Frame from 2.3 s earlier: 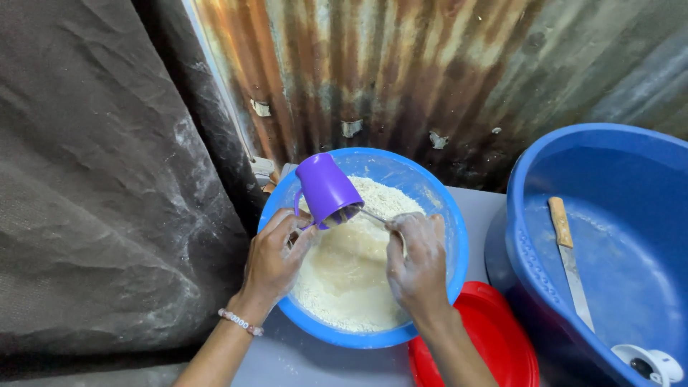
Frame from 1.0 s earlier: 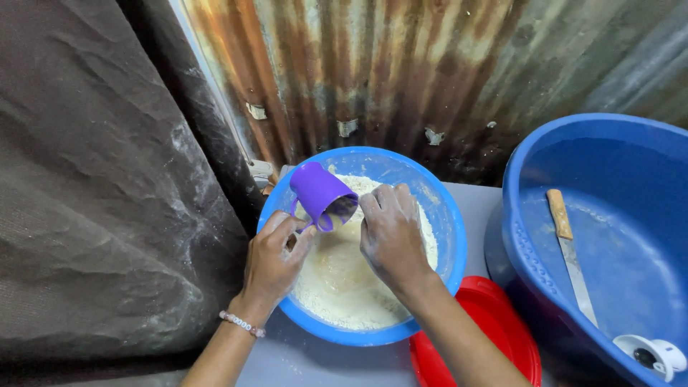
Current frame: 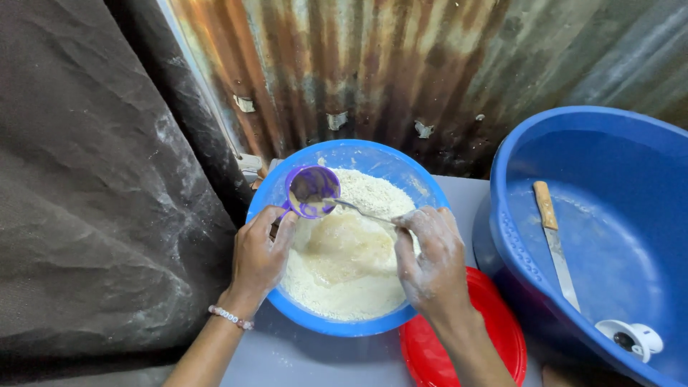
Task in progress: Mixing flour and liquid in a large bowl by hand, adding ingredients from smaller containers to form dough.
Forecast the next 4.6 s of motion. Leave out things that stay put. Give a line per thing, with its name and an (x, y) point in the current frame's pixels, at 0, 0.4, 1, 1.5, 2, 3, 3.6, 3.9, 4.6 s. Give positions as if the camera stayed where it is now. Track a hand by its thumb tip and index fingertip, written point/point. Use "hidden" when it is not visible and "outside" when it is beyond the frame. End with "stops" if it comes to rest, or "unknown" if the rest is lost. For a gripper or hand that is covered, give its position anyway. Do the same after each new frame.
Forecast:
metal spoon: (365, 213) (330, 200) (337, 203) (346, 204) (333, 199) (331, 194) (343, 205) (344, 209) (330, 197)
right hand: (404, 231)/(394, 232) (351, 215)/(339, 208) (359, 210)/(344, 203) (357, 212)/(354, 201) (346, 206)/(344, 201) (342, 201)/(332, 185) (345, 208)/(332, 206) (345, 212)/(333, 208) (350, 214)/(337, 206)

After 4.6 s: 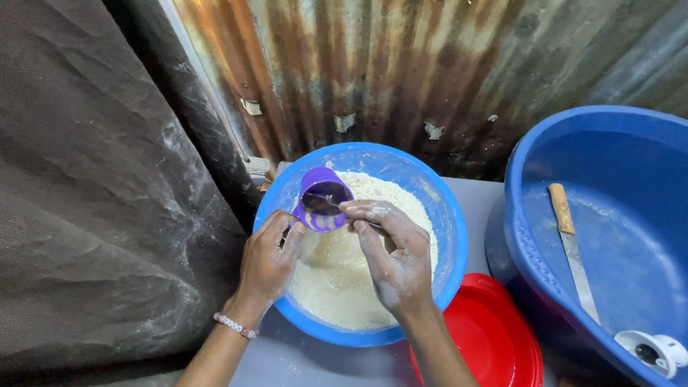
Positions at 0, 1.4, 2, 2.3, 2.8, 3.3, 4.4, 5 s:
purple plastic mug: (325, 199) (322, 194) (323, 195) (322, 195) (324, 200) (320, 192) (312, 195) (309, 187)
metal spoon: (339, 205) hidden (339, 203) (345, 206) (356, 211) (379, 233) (378, 220) (361, 206)
left hand: (302, 223)/(298, 237) (309, 223)/(304, 229) (311, 223)/(305, 227) (310, 222)/(305, 224) (307, 225)/(302, 225) (306, 226)/(300, 224) (304, 226)/(298, 230) (300, 224)/(295, 224)
right hand: (359, 222)/(345, 214) (341, 217)/(332, 211) (365, 225)/(349, 207) (362, 217)/(351, 202) (380, 224)/(368, 222) (418, 232)/(397, 228) (410, 229)/(393, 222) (393, 220)/(375, 211)

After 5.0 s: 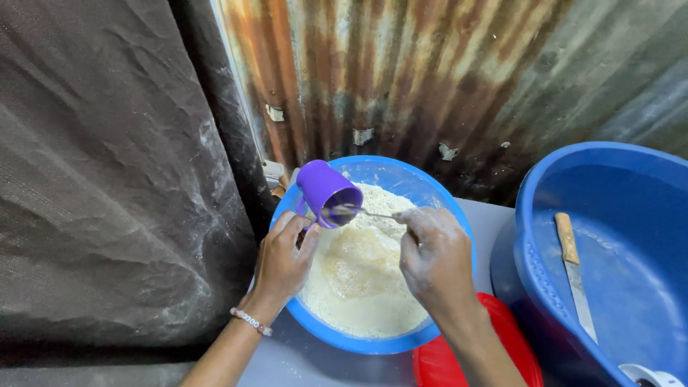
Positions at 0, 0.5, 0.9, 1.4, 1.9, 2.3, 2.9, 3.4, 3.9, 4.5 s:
purple plastic mug: (329, 193) (330, 194) (332, 194) (331, 193) (332, 197) (329, 196) (326, 190) (332, 196) (340, 204) (427, 249)
metal spoon: (380, 215) (356, 206) (377, 222) (380, 206) (352, 203) (363, 221) (388, 229) (406, 239) (416, 246) (460, 268)
left hand: (318, 228)/(312, 228) (315, 226)/(313, 230) (315, 225)/(314, 229) (317, 226)/(316, 232) (316, 224)/(314, 230) (313, 223)/(312, 231) (312, 223)/(314, 233) (312, 222)/(313, 239) (318, 226)/(320, 236) (398, 255)/(390, 264)
right hand: (410, 232)/(393, 221) (381, 223)/(364, 214) (409, 228)/(392, 223) (409, 217)/(396, 213) (378, 218)/(363, 212) (383, 229)/(372, 222) (424, 235)/(407, 228) (441, 247)/(424, 240) (450, 264)/(438, 254) (490, 279)/(487, 257)

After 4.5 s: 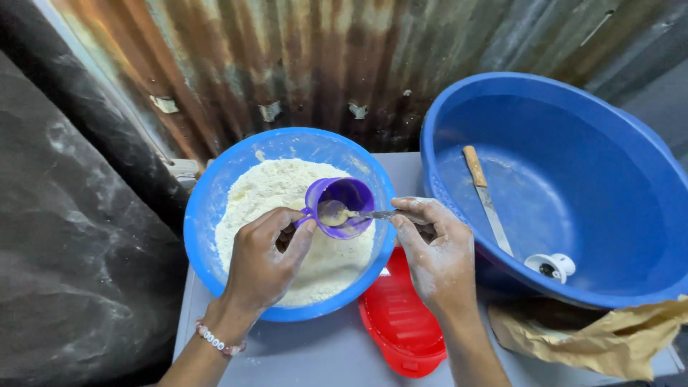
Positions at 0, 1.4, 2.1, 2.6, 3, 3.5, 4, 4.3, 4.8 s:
purple plastic mug: (341, 206) (278, 189) (291, 206) (295, 211) (293, 208) (291, 205) (293, 208) (292, 208) (287, 205)
metal spoon: (372, 215) (305, 190) (316, 210) (326, 212) (323, 205) (322, 202) (322, 204) (322, 204) (316, 197)
red plastic bowl: (405, 311) (455, 329) (414, 230) (365, 124) (340, 108) (336, 108) (352, 110) (339, 108) (347, 126)
left hand: (313, 219)/(310, 229) (258, 213)/(266, 232) (268, 224)/(256, 253) (271, 226)/(266, 251) (269, 224)/(261, 251) (267, 222)/(261, 249) (268, 223)/(264, 249) (268, 223)/(262, 250) (263, 221)/(257, 249)
right hand: (399, 218)/(393, 199) (510, 351)/(517, 381) (498, 225)/(499, 248) (461, 106)/(460, 126) (436, 90)/(434, 110) (430, 93)/(429, 112) (450, 98)/(452, 121) (440, 95)/(443, 119) (445, 130)/(455, 150)

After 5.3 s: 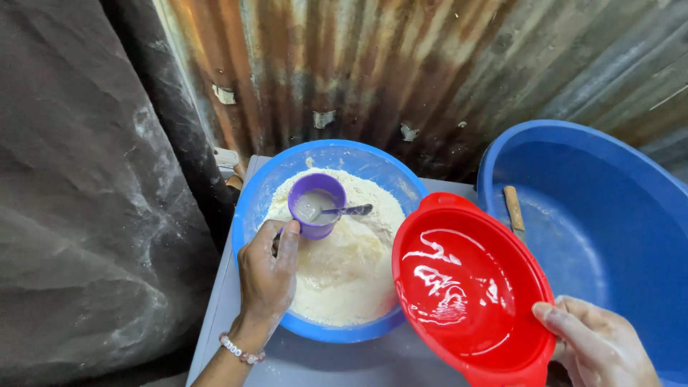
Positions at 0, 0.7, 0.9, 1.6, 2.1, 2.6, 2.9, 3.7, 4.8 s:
purple plastic mug: (316, 204) (315, 204) (313, 206) (325, 210) (330, 215) (331, 215) (330, 211) (323, 207) (319, 202)
metal spoon: (343, 211) (341, 211) (341, 213) (352, 223) (346, 209) (362, 203) (366, 201) (332, 204) (346, 210)
red plastic bowl: (473, 292) (473, 357) (467, 354) (431, 335) stops
left hand: (294, 225)/(297, 244) (295, 226)/(298, 242) (296, 228)/(295, 243) (304, 231)/(298, 248) (309, 234)/(300, 256) (312, 235)/(307, 252) (310, 234)/(305, 252) (305, 232)/(304, 250) (296, 228)/(299, 246)
right hand: (533, 296)/(520, 308) (518, 382)/outside unknown

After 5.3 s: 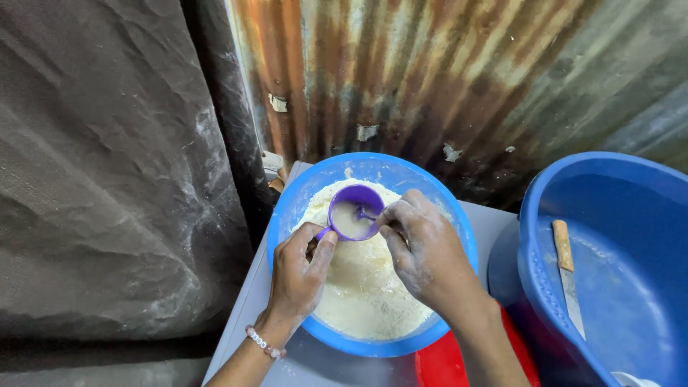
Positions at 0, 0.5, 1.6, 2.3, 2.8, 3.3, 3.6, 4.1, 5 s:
metal spoon: (372, 217) (362, 219) (372, 222) (373, 231) (375, 236) (381, 237) (383, 236) (387, 226) (390, 230)
right hand: (381, 228)/(379, 231) (369, 230)/(367, 234) (375, 232)/(372, 225) (388, 227)/(382, 230) (400, 232)/(393, 235) (399, 243)/(395, 240) (402, 240)/(399, 242) (400, 238)/(399, 234) (397, 238)/(395, 235)

